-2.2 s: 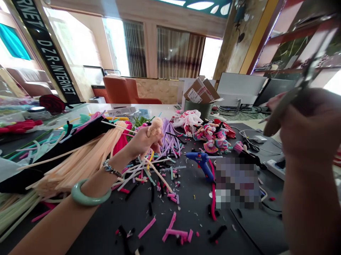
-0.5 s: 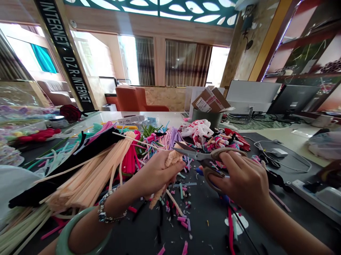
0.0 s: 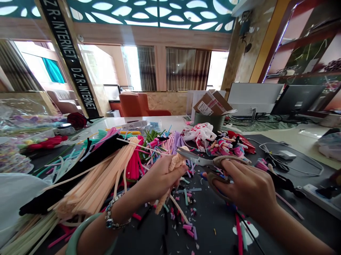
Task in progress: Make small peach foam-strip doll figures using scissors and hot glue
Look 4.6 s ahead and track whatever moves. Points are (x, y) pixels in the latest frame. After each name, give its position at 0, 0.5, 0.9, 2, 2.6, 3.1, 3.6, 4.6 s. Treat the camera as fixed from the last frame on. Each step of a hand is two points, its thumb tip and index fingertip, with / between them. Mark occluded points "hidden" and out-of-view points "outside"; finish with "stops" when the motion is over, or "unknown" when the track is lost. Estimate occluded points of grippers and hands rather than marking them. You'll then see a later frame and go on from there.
beige-handled scissors: (210, 164) (236, 138) (245, 139) (213, 171) (214, 171) (213, 170) (214, 168) (213, 172)
peach doll figure: (175, 165) (174, 156) (177, 159) (182, 169) (183, 168) (182, 170) (182, 169) (183, 173)
left hand: (188, 166)/(181, 175) (183, 160)/(175, 170) (185, 163)/(180, 174) (187, 170)/(186, 173) (186, 172)/(186, 176) (189, 173)/(187, 178) (188, 172)/(185, 178) (190, 176)/(189, 179)
right hand: (213, 172)/(218, 167) (233, 153)/(244, 148) (241, 147)/(251, 143) (213, 193)/(218, 172) (212, 187)/(221, 171) (213, 184)/(221, 169) (214, 181)/(221, 168) (212, 185)/(222, 173)

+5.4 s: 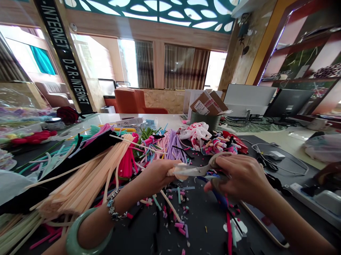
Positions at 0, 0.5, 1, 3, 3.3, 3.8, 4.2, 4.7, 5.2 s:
beige-handled scissors: (207, 171) (217, 161) (214, 164) (171, 231) (169, 227) (172, 230) stops
peach doll figure: (177, 171) (177, 169) (172, 167) hidden hidden (174, 189) (175, 199) (176, 194) (181, 193)
right hand: (206, 178)/(216, 173) (213, 169)/(227, 170) (211, 178)/(224, 166) outside/(188, 229) (184, 240)/(182, 229) (177, 230)/(184, 182) outside/(185, 191) outside/(184, 183) outside/(189, 174)

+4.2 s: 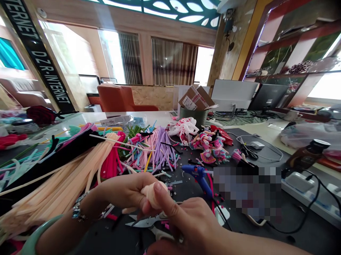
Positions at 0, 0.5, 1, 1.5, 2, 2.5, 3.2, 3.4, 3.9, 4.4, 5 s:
peach doll figure: (152, 195) (153, 190) (158, 189) (166, 190) (167, 197) (171, 193) (172, 189) (171, 188) (163, 186) (128, 172) (109, 163)
left hand: (155, 207)/(148, 206) (161, 203)/(154, 206) (166, 199)/(156, 206) (171, 202)/(164, 200) (171, 195)/(165, 194) (167, 191)/(160, 194) (168, 187)/(165, 189) (174, 194)/(165, 193) (165, 197)/(152, 193) (114, 179)/(120, 178) (111, 169)/(110, 163)
right hand: outside/(159, 186) outside/(159, 178) outside/(166, 168) (165, 234)/(178, 153) (164, 234)/(163, 163) (167, 227)/(172, 160) (164, 216)/(168, 164) (166, 215)/(168, 169) (173, 199)/(173, 161) (190, 179)/(191, 169) (174, 250)/(178, 225)

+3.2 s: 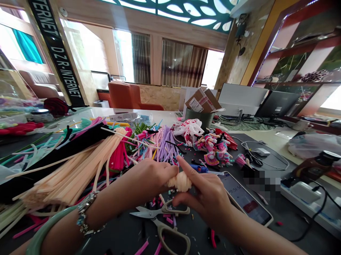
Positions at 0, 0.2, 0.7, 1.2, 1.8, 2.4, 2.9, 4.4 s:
beige-handled scissors: (158, 216) (158, 216) (158, 216) (158, 216) (159, 218) (159, 216) (162, 219) (160, 205)
peach doll figure: (179, 182) (179, 181) (168, 181) (133, 166) (116, 156) (107, 161) (95, 167) (95, 167)
single peach strip: hidden hidden hidden (152, 187) (152, 187) (147, 180) (145, 166) (126, 126)
left hand: (175, 181)/(171, 182) (180, 187)/(171, 186) (171, 189)/(159, 184) (124, 169)/(129, 169) (120, 161)/(118, 155) (143, 163)/(145, 157) (135, 151)/(129, 155) (127, 135)/(124, 145)
right hand: (173, 204)/(177, 158) (175, 202)/(177, 163) (181, 189)/(182, 156) (196, 174)/(197, 166) (175, 241)/(179, 219) (175, 247)/(178, 218) (179, 248)/(183, 222) outside/(177, 248)

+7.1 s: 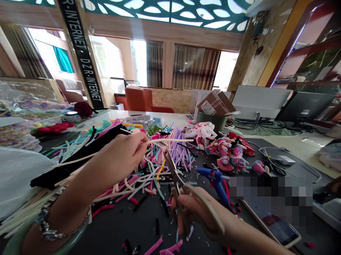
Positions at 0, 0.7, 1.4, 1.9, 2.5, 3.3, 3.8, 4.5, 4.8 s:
beige-handled scissors: (179, 186) (184, 184) (186, 181) (179, 206) (176, 208) (181, 208) stops
single peach strip: (168, 140) (183, 152) (163, 156) (167, 156) (178, 156) (192, 179) (191, 182) (197, 176) (196, 173)
left hand: (148, 143)/(146, 152) (164, 161)/(163, 163) (160, 162)/(155, 171) (163, 153)/(163, 155) (184, 165)/(179, 168) (192, 184)/(186, 190) (195, 186)/(192, 184) (198, 175)/(195, 177) (198, 171)/(192, 173)
right hand: (178, 195)/(174, 209) (183, 191)/(182, 210) (180, 182)/(186, 204) (187, 218)/(191, 219) (192, 211)/(187, 214) (200, 176)/(197, 179) (201, 183)/(193, 182) (199, 183)/(197, 182) (200, 184)/(196, 181)

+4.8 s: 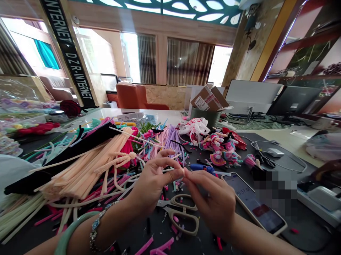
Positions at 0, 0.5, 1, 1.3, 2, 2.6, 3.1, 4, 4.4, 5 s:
single peach strip: (184, 171) (187, 184) (183, 178) (178, 180) (178, 175) (183, 173) (184, 176) (183, 176) (185, 179) (190, 196)
left hand: (186, 168)/(180, 171) (192, 182)/(183, 187) (179, 178)/(179, 185) (173, 176)/(173, 180) (174, 169)/(178, 178) (177, 170)/(183, 174) unknown
right hand: (188, 181)/(183, 179) (183, 191)/(185, 192) (184, 183)/(180, 185) (177, 184)/(175, 185) (179, 177)/(176, 182) (188, 174)/(184, 175) (192, 183)/(187, 178) (191, 185)/(186, 180) (195, 181)/(190, 176) (204, 206)/(192, 197)

